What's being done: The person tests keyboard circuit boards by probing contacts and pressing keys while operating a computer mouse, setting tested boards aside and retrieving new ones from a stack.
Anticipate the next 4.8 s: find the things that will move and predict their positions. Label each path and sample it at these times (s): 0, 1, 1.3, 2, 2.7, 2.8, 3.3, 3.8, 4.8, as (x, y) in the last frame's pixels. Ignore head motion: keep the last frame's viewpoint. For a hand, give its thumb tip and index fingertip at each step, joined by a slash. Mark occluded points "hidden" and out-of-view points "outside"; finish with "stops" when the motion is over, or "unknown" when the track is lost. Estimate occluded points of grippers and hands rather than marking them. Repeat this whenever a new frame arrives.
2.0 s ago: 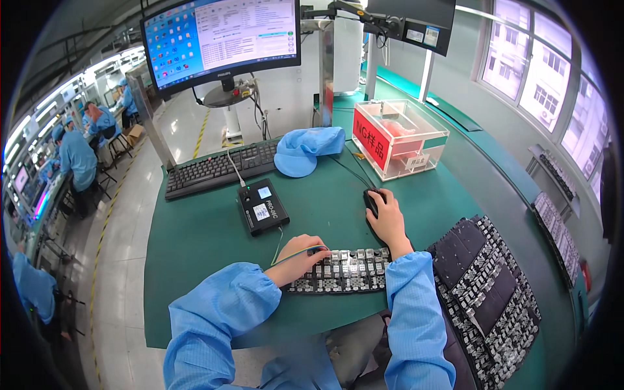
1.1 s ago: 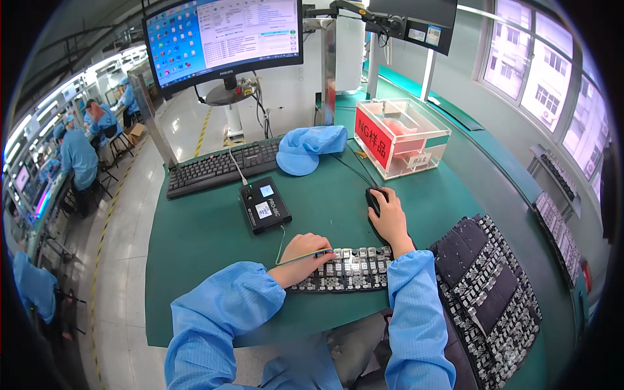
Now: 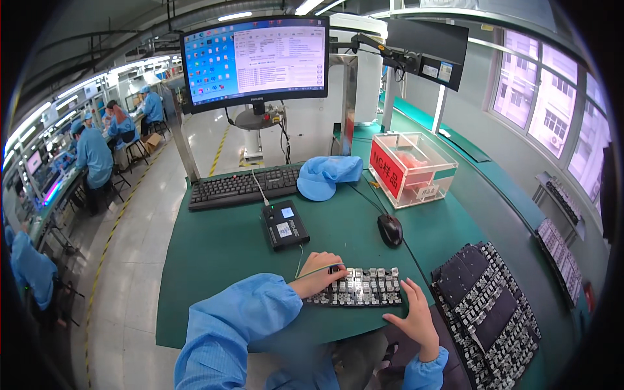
keyboard circuit board: (351, 288) (323, 270) stops
test probe with green wire: (331, 268) (298, 254) stops
left hand: (348, 275)/(340, 272) (312, 260)/(304, 259) stops
right hand: (389, 315)/(405, 283) (363, 259)/(364, 245) (391, 221)/(391, 219) (381, 235)/(390, 217) (381, 234)/(390, 216) (381, 235)/(390, 216) (381, 235)/(393, 215) (380, 235)/(403, 213) (381, 236)/(394, 214)

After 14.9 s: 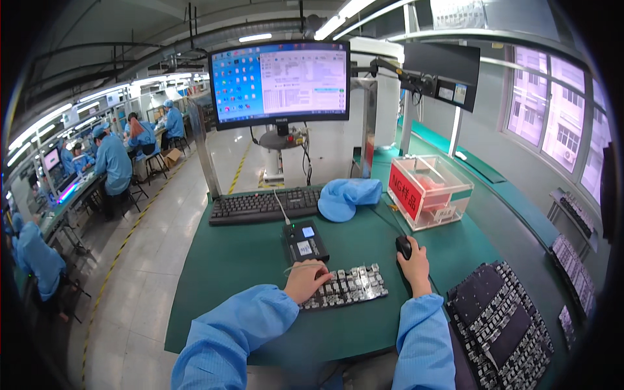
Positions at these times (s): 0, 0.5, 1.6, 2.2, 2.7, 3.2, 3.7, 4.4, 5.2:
test probe with green wire: (319, 271) (323, 266) (341, 266) stops
left hand: (331, 277)/(324, 276) (332, 275)/(323, 274) (351, 272)/(343, 270) stops
right hand: (399, 256)/(409, 237) (400, 248)/(403, 240) (398, 251)/(400, 240) (397, 250)/(399, 241) (398, 244)/(409, 230) outside outside outside outside

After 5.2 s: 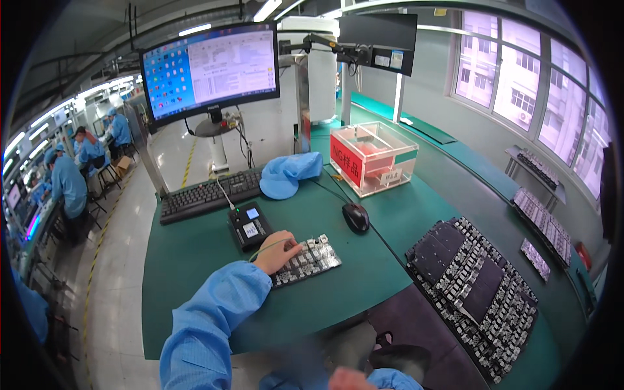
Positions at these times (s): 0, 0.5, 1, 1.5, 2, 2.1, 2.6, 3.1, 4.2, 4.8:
keyboard circuit board: (296, 264) (294, 264) (288, 267) (272, 279) (272, 280) (274, 278) (275, 281) (274, 280) (265, 277) (274, 280)
test probe with green wire: (288, 244) (290, 243) (285, 246) (267, 257) (263, 261) (267, 260) (269, 260) (266, 261) (255, 257) (266, 259)
left hand: (301, 248)/(292, 246) (304, 247)/(295, 247) (299, 251)/(290, 250) (281, 263)/(272, 263) (277, 265)/(268, 264) (280, 264)/(271, 262) (281, 263)/(273, 263) (280, 266)/(271, 266) (267, 262)/(259, 261) (278, 265)/(269, 263)
right hand: outside (331, 271)/(341, 252) (331, 273)/(333, 254) (316, 286)/(315, 267) (494, 384)/(511, 357) outside/(474, 383) (435, 360)/(432, 333) (499, 389)/(515, 363) (378, 368)/(326, 377) (241, 368)/(208, 389)

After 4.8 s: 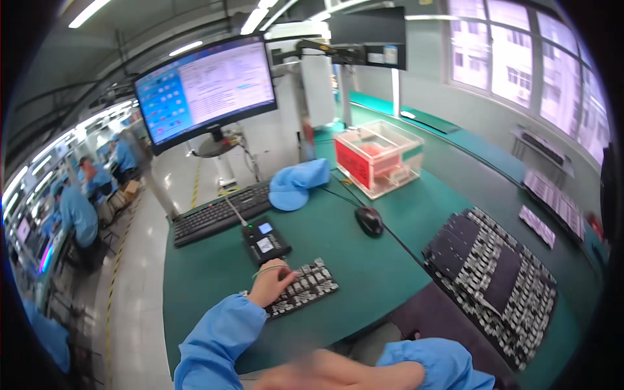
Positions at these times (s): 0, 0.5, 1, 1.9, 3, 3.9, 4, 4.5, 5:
right hand: (273, 384)/outside outside outside (513, 233)/(501, 129) (425, 128)/(397, 72) (356, 27)/outside (363, 33)/outside (402, 60)/(376, 19) (424, 70)/(395, 32)

